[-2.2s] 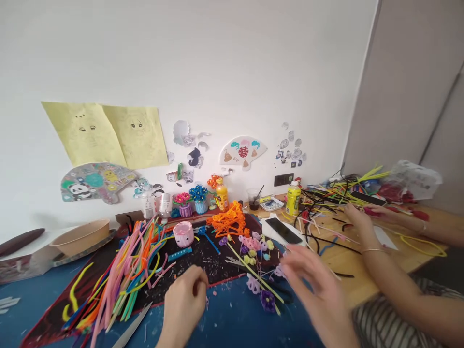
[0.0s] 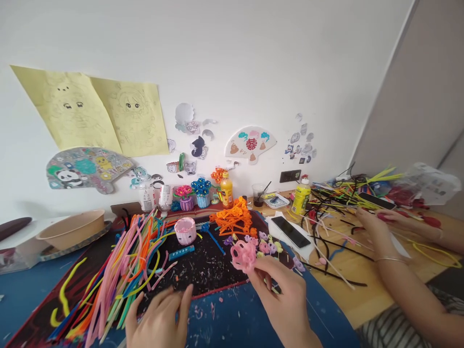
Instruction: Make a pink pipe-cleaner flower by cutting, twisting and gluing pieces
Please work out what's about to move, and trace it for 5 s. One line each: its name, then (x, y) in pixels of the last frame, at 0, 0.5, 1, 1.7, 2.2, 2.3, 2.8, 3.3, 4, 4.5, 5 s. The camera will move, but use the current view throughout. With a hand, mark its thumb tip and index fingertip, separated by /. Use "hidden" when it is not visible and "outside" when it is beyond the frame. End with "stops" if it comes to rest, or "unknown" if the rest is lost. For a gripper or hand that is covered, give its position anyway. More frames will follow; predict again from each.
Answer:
pink pipe-cleaner flower: (243, 255) (215, 274) (213, 271) (213, 270) (169, 211) (171, 211) (180, 217) (183, 214) (181, 213) stops
lilac pipe-cleaner flower: (298, 265) (298, 265) (298, 265) (298, 265) (298, 265) (298, 265) (298, 265) (298, 265) (285, 253) (276, 246) (206, 204)
left hand: (189, 294)/(185, 292) (219, 288)/(218, 279) (209, 285)/(212, 285) (201, 281)/(203, 283) (174, 217)/(176, 221) (175, 217)/(177, 222) (181, 222)/(180, 224) (184, 221)/(181, 220) (182, 221)/(180, 221) stops
right hand: (255, 267)/(248, 275) (232, 285)/(223, 293) (234, 271)/(233, 285) (230, 259)/(230, 275) (188, 245)/(193, 218) (186, 245)/(190, 218) (236, 229)/(238, 241) (290, 275)/(285, 278) (273, 257)/(274, 260) (280, 249)/(278, 254) (200, 211)/(203, 211)

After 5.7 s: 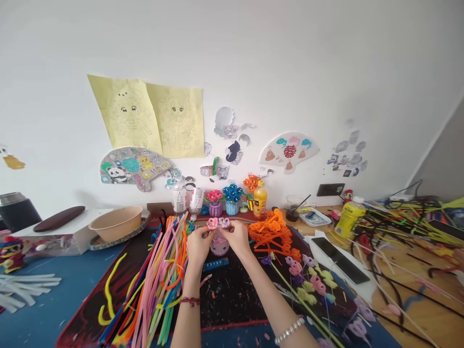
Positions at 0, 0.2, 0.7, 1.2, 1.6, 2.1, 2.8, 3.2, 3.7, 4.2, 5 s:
pink pipe-cleaner flower: (294, 265) (294, 265) (294, 265) (294, 265) (294, 265) (294, 265) (294, 252) (234, 207) (223, 215) (219, 218) (219, 219)
lilac pipe-cleaner flower: (224, 222) (224, 223) (222, 221) (233, 209) (302, 222) (332, 301) (310, 299) stops
left hand: (215, 231)/(210, 231) (215, 233)/(210, 232) (216, 234)/(211, 233) (215, 232)/(210, 231) (214, 223)/(209, 228) (219, 222)/(214, 225) (216, 222)/(212, 226) (213, 226)/(209, 229) (215, 229)/(212, 227) stops
right hand: (221, 229)/(223, 232) (221, 229)/(226, 234) (219, 228)/(221, 231) (226, 217)/(228, 219) (302, 233)/(305, 236) (352, 321)/(372, 345) (308, 264)/(316, 273) (227, 220)/(227, 223) (220, 224)/(219, 226) (217, 230)/(217, 230) (220, 230)/(217, 232)

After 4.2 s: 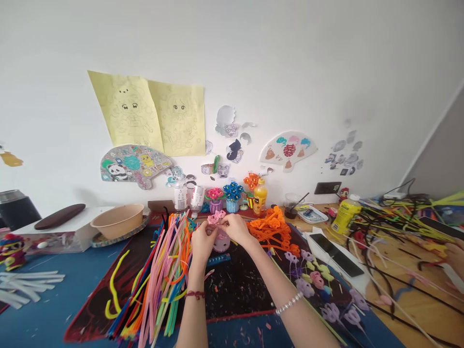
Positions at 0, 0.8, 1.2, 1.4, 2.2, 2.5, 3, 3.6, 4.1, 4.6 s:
pink pipe-cleaner flower: (213, 219) (213, 223) (215, 227) (215, 223) (219, 221) (218, 220) (213, 224) (211, 227) (215, 229) (213, 225)
pink pipe-cleaner flower: (317, 279) (317, 279) (317, 279) (317, 279) hidden hidden (316, 271) (249, 211) (219, 220) (223, 219)
left hand: (218, 227)/(215, 226) (217, 228)/(214, 226) (218, 226)/(214, 228) (217, 227)/(214, 223) (217, 224)/(213, 225) (217, 224)/(213, 225) (216, 226)/(211, 226) (214, 231)/(212, 220) (214, 233)/(212, 217) (217, 223)/(214, 216)
right hand: (219, 227)/(219, 227) (222, 227)/(219, 229) (223, 228)/(218, 230) (232, 226)/(226, 225) (309, 279)/(307, 278) (314, 276)/(309, 275) (319, 266)/(318, 275) (250, 218)/(247, 221) (225, 224)/(229, 230) (225, 233)/(224, 233)

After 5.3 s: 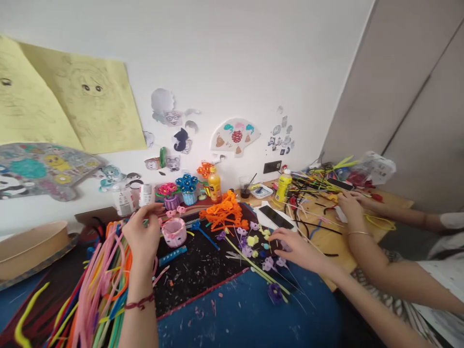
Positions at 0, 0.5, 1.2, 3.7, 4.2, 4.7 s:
pink pipe-cleaner flower: (162, 217) (162, 217) (162, 217) (167, 223) (177, 229) (172, 222)
pink pipe-cleaner flower: (171, 214) (171, 214) (171, 214) (170, 214) (165, 210) (160, 206)
pink pipe-cleaner flower: (181, 210) (181, 210) (181, 210) hidden hidden (173, 204)
lilac pipe-cleaner flower: (268, 264) (266, 261) (237, 236) (245, 256) stops
left hand: (154, 215)/(162, 206) (174, 214)/(185, 209) (225, 225)/(223, 240) (164, 231)/(167, 217) (172, 236)/(170, 214) (172, 229)/(170, 209)
right hand: (277, 248)/(270, 242) (268, 260)/(265, 255) (240, 246)/(235, 229) (169, 216)/(170, 214) (167, 215)/(167, 214) (161, 208)/(167, 210)

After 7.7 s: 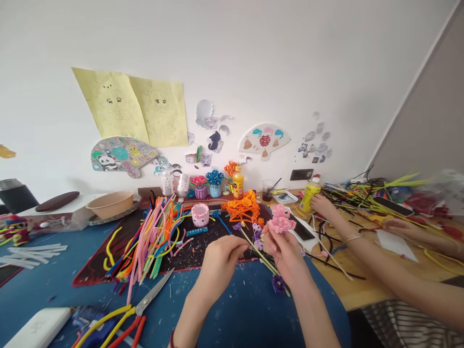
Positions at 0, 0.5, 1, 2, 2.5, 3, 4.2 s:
pink pipe-cleaner flower: (280, 224) (283, 221) (269, 226) (234, 248) (245, 244) (233, 233) (289, 254)
pink pipe-cleaner flower: (280, 212) (283, 213) (272, 217) (230, 229) (189, 196) (190, 204) (190, 204)
pink pipe-cleaner flower: (289, 224) (292, 223) (281, 227) (241, 242) (254, 247) (244, 240) (194, 201)
right hand: (270, 225)/(265, 235) (273, 222)/(270, 230) (262, 228)/(258, 237) (232, 251)/(234, 251) (246, 245)/(252, 257) (239, 235)/(231, 247) (281, 250)/(268, 258)

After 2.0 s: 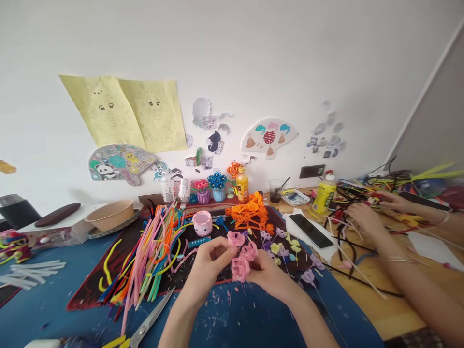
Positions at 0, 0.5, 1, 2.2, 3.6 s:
pink pipe-cleaner flower: (240, 269) (253, 262) (238, 250) (307, 275) hidden
pink pipe-cleaner flower: (236, 240) (191, 202) (192, 210) stops
pink pipe-cleaner flower: (249, 252) (264, 258) (252, 250) (196, 207) (198, 207)
left hand: (237, 246)/(235, 254) (195, 205)/(194, 207) (207, 223)/(210, 228) (201, 208)/(198, 195) unknown
right hand: (237, 273)/(240, 271) (254, 264)/(263, 277) (245, 253)/(237, 266) (297, 272)/(281, 279) unknown

